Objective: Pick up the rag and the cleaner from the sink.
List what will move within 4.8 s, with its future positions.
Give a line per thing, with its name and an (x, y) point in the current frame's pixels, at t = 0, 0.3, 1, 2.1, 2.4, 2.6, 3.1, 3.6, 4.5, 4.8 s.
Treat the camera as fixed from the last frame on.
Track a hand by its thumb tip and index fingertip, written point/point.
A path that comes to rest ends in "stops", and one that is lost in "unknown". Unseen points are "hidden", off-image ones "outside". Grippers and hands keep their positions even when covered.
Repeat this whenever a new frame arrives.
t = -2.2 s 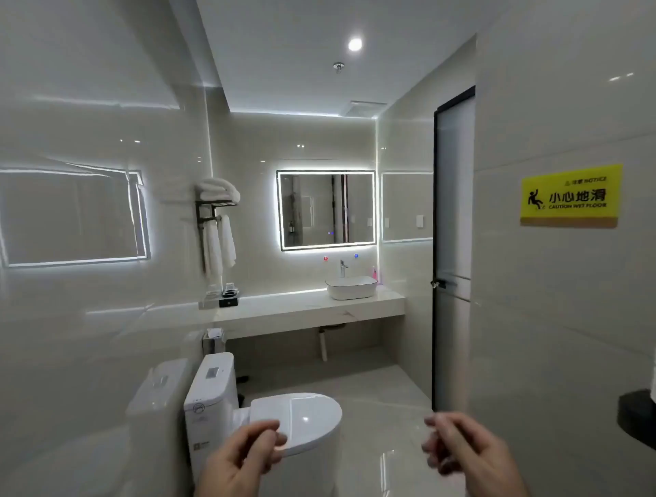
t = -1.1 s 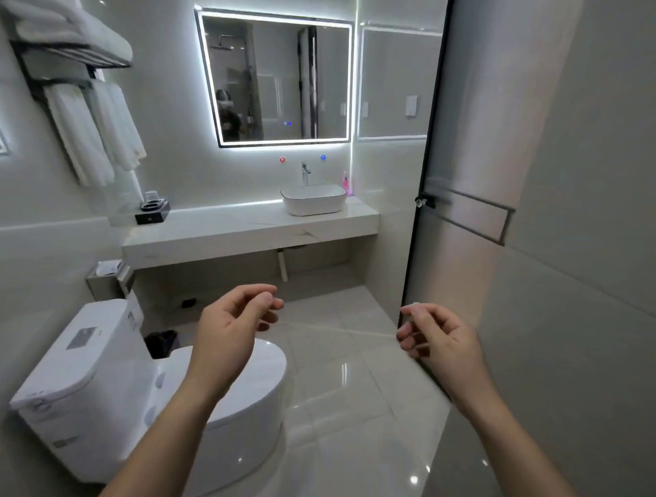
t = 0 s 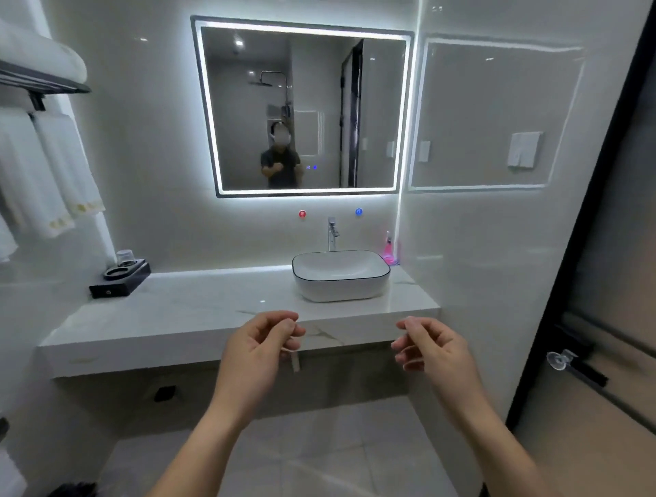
pink spray bottle: (387, 249) (387, 249) (387, 249) (387, 249) (387, 249) (387, 249) (387, 249) (386, 248) (368, 217) (338, 216)
blue and white striped rag: (391, 262) (391, 262) (391, 262) (391, 262) (391, 262) (391, 262) (391, 262) (383, 264) (358, 223) (321, 213)
left hand: (286, 320)/(299, 316) (300, 265)/(309, 262) (332, 226)/(337, 224) (344, 217)/(347, 215) (349, 225)/(352, 223) (355, 229)/(357, 229) (375, 250)/(376, 251) (378, 257)/(380, 257) (356, 220)/(359, 215) (316, 217)/(323, 211)
right hand: (407, 320)/(393, 327) (379, 268)/(371, 273) (377, 231)/(371, 232) (368, 220)/(366, 222) (374, 224)/(373, 225) (380, 227)/(383, 227) (387, 242)/(394, 241) (382, 243)/(386, 238) (365, 208)/(364, 205) (331, 206)/(328, 200)

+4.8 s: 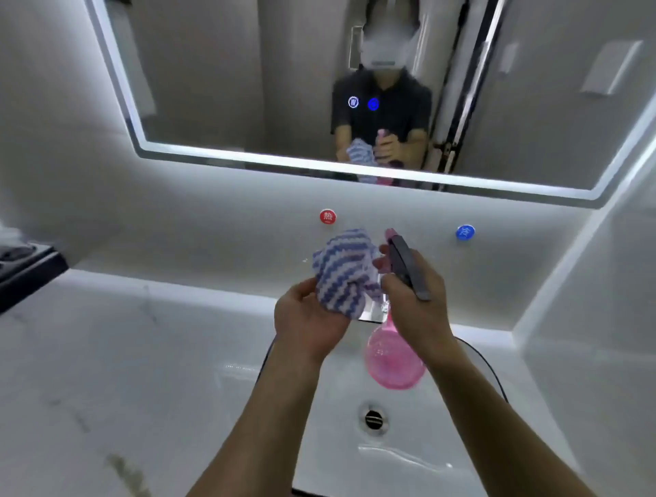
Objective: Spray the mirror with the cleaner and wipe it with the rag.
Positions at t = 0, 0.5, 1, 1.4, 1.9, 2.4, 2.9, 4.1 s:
pink spray bottle: (395, 330) hidden hidden hidden hidden (172, 68) (179, 60) (224, 69)
blue and white striped rag: (345, 272) hidden hidden hidden hidden (74, 53) outside (195, 35)

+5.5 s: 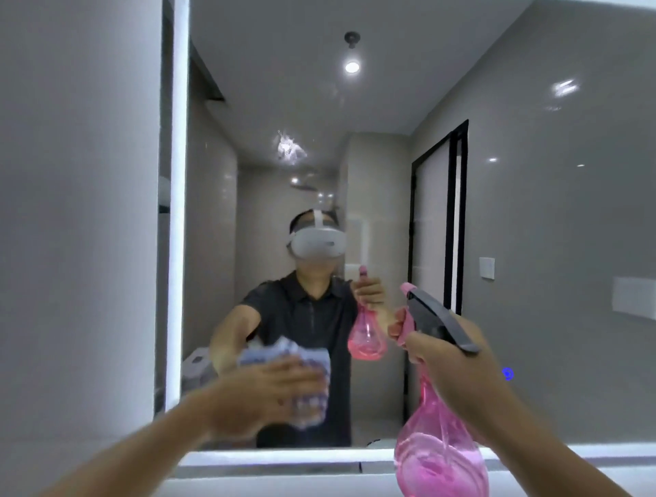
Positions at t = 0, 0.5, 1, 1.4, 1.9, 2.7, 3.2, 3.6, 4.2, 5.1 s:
pink spray bottle: (434, 412) (375, 379) (388, 318) (391, 323) (416, 345) (358, 420) (468, 403) (524, 403) (591, 419) (628, 441)
blue and white striped rag: (289, 379) (260, 416) (271, 116) (268, 223) (352, 294) (230, 444) (250, 234) (282, 237) (377, 311) (374, 177)
left hand: (279, 396)/(320, 403) (259, 406)/(270, 349) (294, 124)/(302, 87) (269, 246)/(301, 225) (376, 329)/(397, 308) (225, 481)/(254, 440) (282, 259)/(294, 216) (297, 263)/(315, 227) (365, 330)/(410, 321) (398, 191)/(405, 154)
right hand: (405, 342)/(414, 346) (348, 306)/(355, 313) (354, 248)/(353, 244) (360, 258)/(350, 247) (392, 284)/(400, 293) (331, 342)/(340, 359) (439, 318)/(439, 308) (483, 320)/(467, 296) (537, 333)/(538, 334) (564, 360)/(562, 361)

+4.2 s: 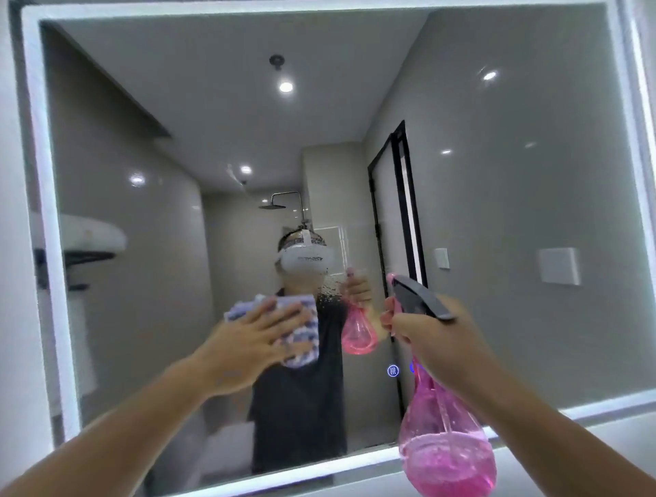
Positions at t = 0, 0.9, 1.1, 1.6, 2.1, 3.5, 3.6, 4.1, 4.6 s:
pink spray bottle: (439, 405) (452, 422) (392, 383) (354, 311) (429, 354) (610, 387) (611, 389) (567, 394) (583, 386)
blue and white striped rag: (279, 328) (253, 200) (283, 324) (208, 153) (191, 154) (307, 259) (290, 234) (341, 440) (383, 451)
left hand: (269, 349)/(311, 332) (280, 208)/(280, 173) (287, 352)/(321, 332) (235, 162)/(238, 121) (220, 153)/(219, 121) (315, 274)/(321, 246) (298, 246)/(300, 213) (335, 457)/(379, 421) (389, 487)/(419, 433)
right hand: (392, 328)/(397, 328) (411, 352)/(396, 354) (361, 326)/(359, 333) (319, 247)/(291, 235) (367, 273)/(373, 254) (534, 327)/(572, 337) (533, 330)/(572, 340) (493, 330)/(513, 324) (519, 317)/(506, 309)

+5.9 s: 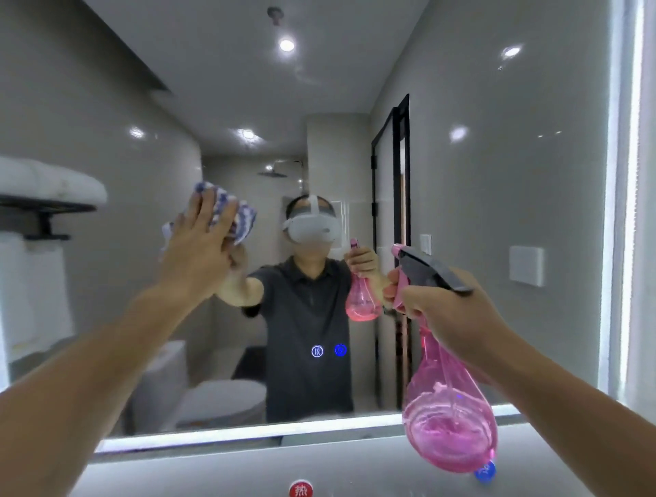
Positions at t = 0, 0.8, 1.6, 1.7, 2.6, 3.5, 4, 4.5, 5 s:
pink spray bottle: (443, 369) (462, 364) (443, 395) (452, 401) (492, 395) (577, 378) (547, 320) (519, 356) (579, 434)
blue and white striped rag: (210, 220) (316, 211) (347, 299) (329, 272) (311, 191) (429, 345) (392, 184) (320, 148) (413, 390)
left hand: (232, 234)/(225, 198) (337, 231)/(356, 195) (350, 313)/(396, 298) (328, 281)/(369, 258) (338, 206)/(346, 160) (412, 378)/(459, 363) (408, 198)/(430, 158) (348, 157)/(351, 114) (403, 432)/(427, 421)
right hand: (405, 306)/(402, 302) (432, 304)/(439, 306) (408, 328)/(399, 329) (410, 328)/(407, 333) (458, 326)/(458, 325) (528, 322)/(559, 326) (504, 263)/(527, 267) (480, 299)/(487, 297) (527, 352)/(522, 349)

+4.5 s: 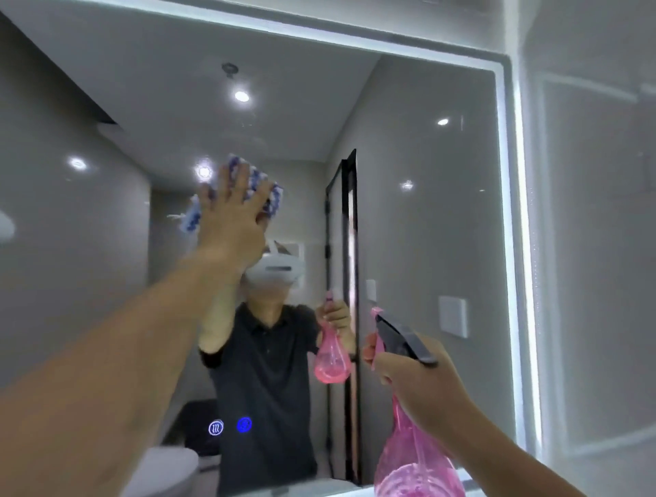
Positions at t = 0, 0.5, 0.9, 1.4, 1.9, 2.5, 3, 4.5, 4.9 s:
pink spray bottle: (412, 436) outside outside (526, 433) (543, 446) (574, 442) (612, 431) (614, 432) (629, 458)
blue and white striped rag: (232, 200) (331, 466) (347, 394) (285, 237) (382, 306) (388, 321) (430, 256) (487, 332) (480, 281)
left hand: (263, 210)/(265, 169) outside (348, 433)/(388, 408) (303, 249)/(298, 214) (384, 322)/(422, 298) (381, 342)/(425, 320) (443, 272)/(469, 246) (499, 358)/(530, 345) (492, 301)/(511, 278)
right hand: (379, 367)/(384, 367) (424, 429)/(421, 423) (461, 414)/(456, 410) (487, 363)/(481, 361) (498, 382)/(491, 378) (528, 371)/(517, 365) (555, 375)/(552, 374) (569, 363)/(579, 371) (583, 381)/(583, 381)

